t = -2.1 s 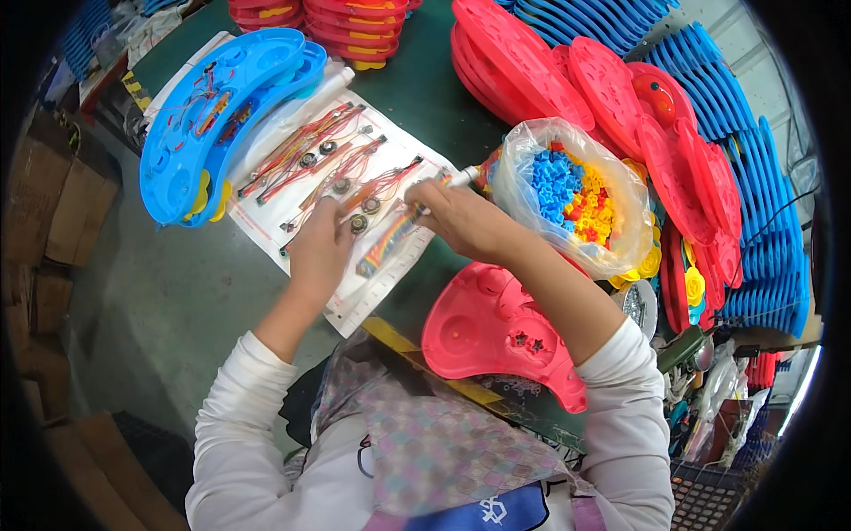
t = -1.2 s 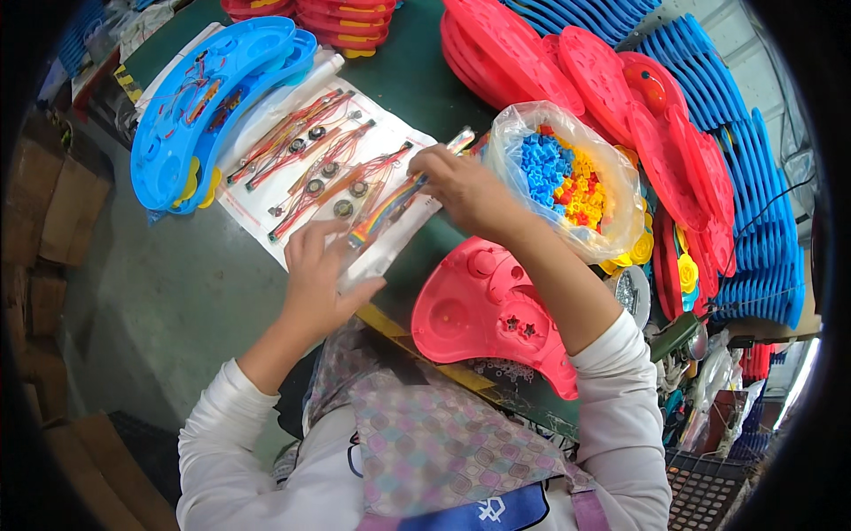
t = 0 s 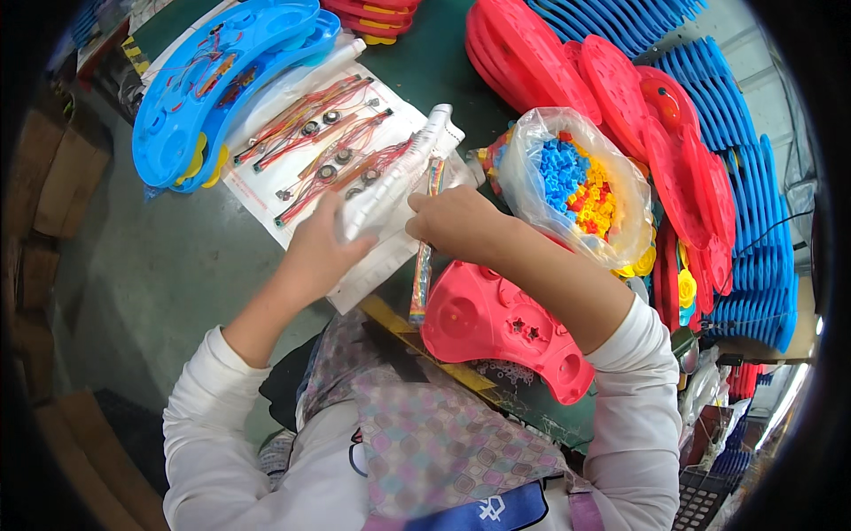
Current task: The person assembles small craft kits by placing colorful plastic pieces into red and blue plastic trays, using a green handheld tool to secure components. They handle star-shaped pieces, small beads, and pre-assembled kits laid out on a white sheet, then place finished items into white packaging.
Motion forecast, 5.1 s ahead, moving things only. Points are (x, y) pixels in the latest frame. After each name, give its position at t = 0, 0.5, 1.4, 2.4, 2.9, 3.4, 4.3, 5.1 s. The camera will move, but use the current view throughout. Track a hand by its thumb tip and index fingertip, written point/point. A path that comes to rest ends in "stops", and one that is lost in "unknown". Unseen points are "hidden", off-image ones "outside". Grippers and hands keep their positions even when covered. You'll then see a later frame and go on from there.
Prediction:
rainbow-colored wire bundle: (424, 246) (413, 246) (407, 276) (523, 218) stops
white wrapping sheet: (343, 175) (349, 178) (339, 168) (348, 189) (389, 176) stops
red plastic tray: (505, 319) (505, 319) (505, 319) (505, 319) (541, 316) (551, 391) stops
blue plastic tray with wiring: (206, 73) (206, 73) (206, 73) (206, 73) (221, 52) outside (510, 274) (533, 289)
blue plastic tray with wiring: (242, 90) (242, 90) (242, 90) (242, 90) hidden hidden (481, 338) (529, 358)
black hot glue gun: hidden hidden hidden hidden hidden (659, 423) (706, 421) (601, 313)
left hand: (371, 239)/(341, 213) (348, 220)/(334, 198) (359, 208)/(349, 193) (357, 314)/(351, 296) (210, 120)/(216, 116) (416, 185)/(405, 146) (412, 243)/(412, 200) (441, 278)/(443, 224)
right hand: (434, 239)/(435, 236) (425, 246)/(420, 215) (424, 251)/(415, 250) (449, 238)/(425, 212) (580, 345)/(594, 331) (673, 421)/(663, 427) (682, 436)/(700, 427) (605, 354)/(619, 340)

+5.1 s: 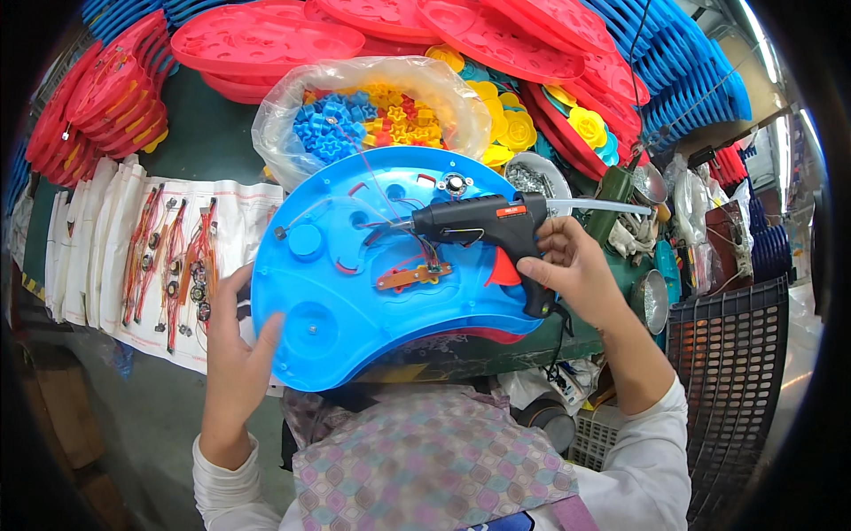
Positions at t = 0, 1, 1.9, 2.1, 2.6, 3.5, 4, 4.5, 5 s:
blue plastic tray with wiring: (392, 255) (401, 254) (401, 254) (413, 254) (160, 124) (244, 133) (372, 246) stops
blue plastic tray with wiring: (425, 328) hidden hidden hidden (402, 275) (402, 275) (372, 341) (386, 316) (387, 324)
black hot glue gun: (489, 223) (464, 200) (538, 213) (590, 216) (510, 226) (520, 227) (677, 233) (693, 272) (666, 297)
left hand: (278, 317)/(253, 270) (368, 324)/(374, 298) (365, 329)/(376, 293) (313, 285)/(304, 234) (91, 266)/(88, 244) (130, 278)/(137, 258) (208, 269)/(202, 232) (229, 282)/(217, 243) (247, 317)/(227, 271)
right hand: (521, 265)/(536, 235) (474, 246)/(462, 209) (543, 263)/(531, 226) (602, 262)/(583, 229) (525, 276)/(501, 237) (531, 272)/(517, 227) (672, 257)/(661, 236) (691, 263)/(689, 271) (666, 308)/(668, 307)

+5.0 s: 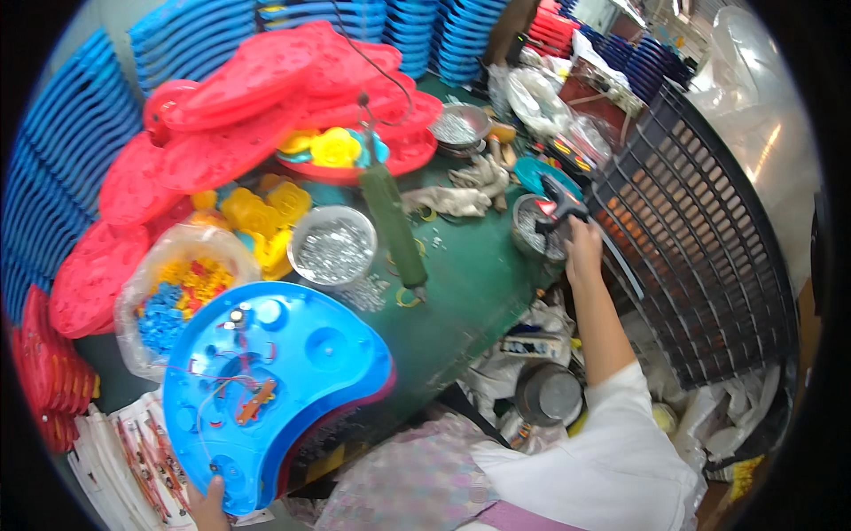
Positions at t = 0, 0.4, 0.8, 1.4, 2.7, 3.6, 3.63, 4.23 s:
blue plastic tray with wiring: (263, 378) (256, 369) (120, 221) outside hidden hidden hidden hidden
blue plastic tray with wiring: (295, 431) (299, 435) (166, 277) hidden hidden hidden hidden hidden
left hand: (214, 478)/(185, 454) (215, 481)/(183, 451) (124, 402)/(102, 368) (86, 292)/(78, 265) (196, 349)/(192, 341) (176, 348)/(183, 339) (176, 350)/(181, 340) (181, 288)/(176, 272)
right hand: (569, 216)/(573, 211) (392, 285)/(372, 280) (139, 373)/(153, 279) outside (225, 291)/(225, 267) (188, 316)/(178, 304) (189, 316)/(180, 304) (228, 288)/(219, 273)

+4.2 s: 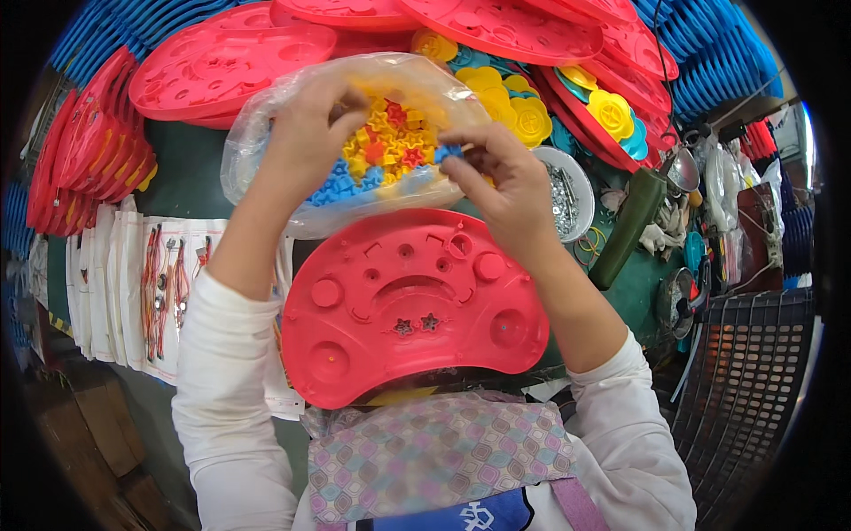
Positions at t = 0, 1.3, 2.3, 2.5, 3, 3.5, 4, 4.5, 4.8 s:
blue plastic star: (343, 109) (402, 324) stops
blue plastic star: (448, 154) (429, 317) hidden hidden hidden hidden hidden hidden hidden
yellow plastic star: hidden hidden (348, 147) (410, 198) (428, 323) stops
left hand: (358, 124)/(359, 103) (388, 334)/(392, 308) (325, 160)/(316, 144) (328, 164)/(321, 141) (410, 372)/(400, 349) (375, 391)/(369, 381) (376, 385)/(375, 381) (390, 317)/(389, 309) (390, 318)/(387, 310)
right hand: (442, 167)/(440, 143) (453, 368)/(450, 359) (358, 154)/(351, 132) (405, 221)/(391, 198) (435, 319)/(430, 310) (441, 343)/(433, 335) (424, 395)/(421, 383) (445, 404)/(436, 396) (443, 341)/(437, 329)

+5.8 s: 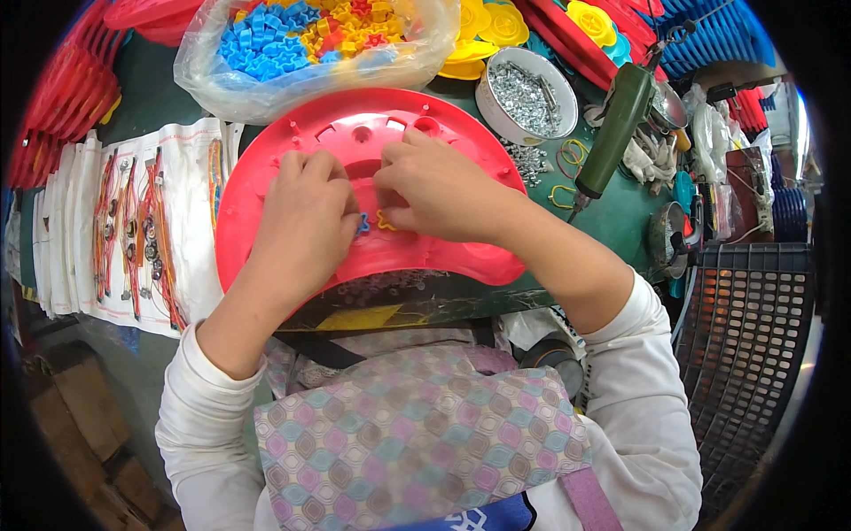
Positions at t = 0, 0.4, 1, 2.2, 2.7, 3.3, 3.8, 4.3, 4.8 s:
wired circuit board with speaker: hidden hidden hidden (168, 240) (154, 246) (202, 261) (220, 241) (243, 209) (255, 181)
left hand: (346, 217)/(342, 209) (355, 196)/(347, 176) (112, 78)/(114, 80) (196, 300)/(178, 310) (217, 314)/(207, 318) (183, 308)/(185, 312) (172, 305)/(173, 312) (268, 257)/(254, 246) (221, 273)/(218, 267)
right hand: (390, 217)/(390, 206) (395, 216)/(394, 199) (181, 493)/(166, 456) (167, 159)/(157, 160) (135, 194)/(140, 186) (224, 205)/(226, 195) (270, 206)/(268, 192) (308, 197)/(310, 188) (314, 184)/(319, 179)

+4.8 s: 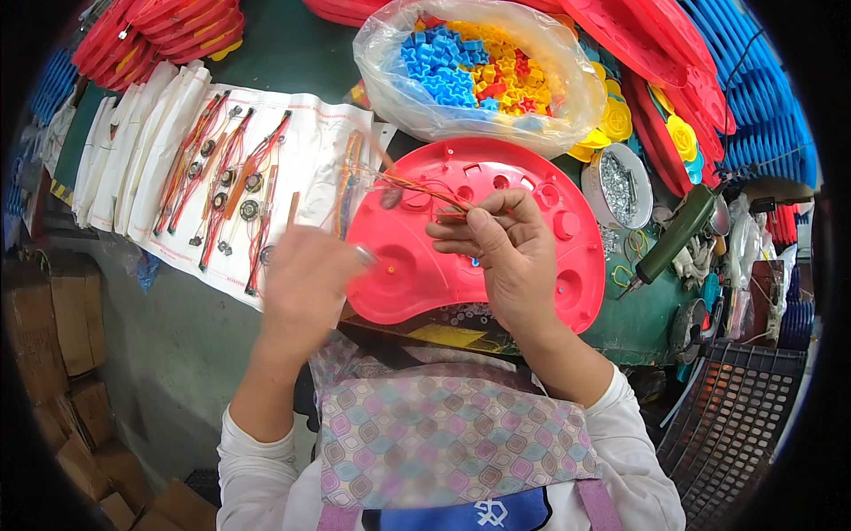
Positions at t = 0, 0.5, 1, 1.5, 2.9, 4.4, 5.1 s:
wired circuit board with speaker: (412, 190) (389, 224) (382, 221) (439, 228) (493, 253) (498, 260) (494, 264)
green electric screwdriver: (675, 234) (675, 234) (675, 234) (675, 234) (636, 343) (667, 297) (659, 272)
left hand: (344, 260)/(343, 253) (381, 196)/(360, 198) (378, 192)/(360, 193) (443, 246)/(430, 233) (477, 258)/(479, 245) (479, 267)/(477, 258) (487, 271)/(485, 259)
right hand: (471, 215)/(472, 211) (425, 284)/(433, 277) (418, 318)/(418, 298) (434, 339)/(422, 307) (642, 390)/(575, 279) (671, 333)/(615, 208) (640, 291)/(616, 196)

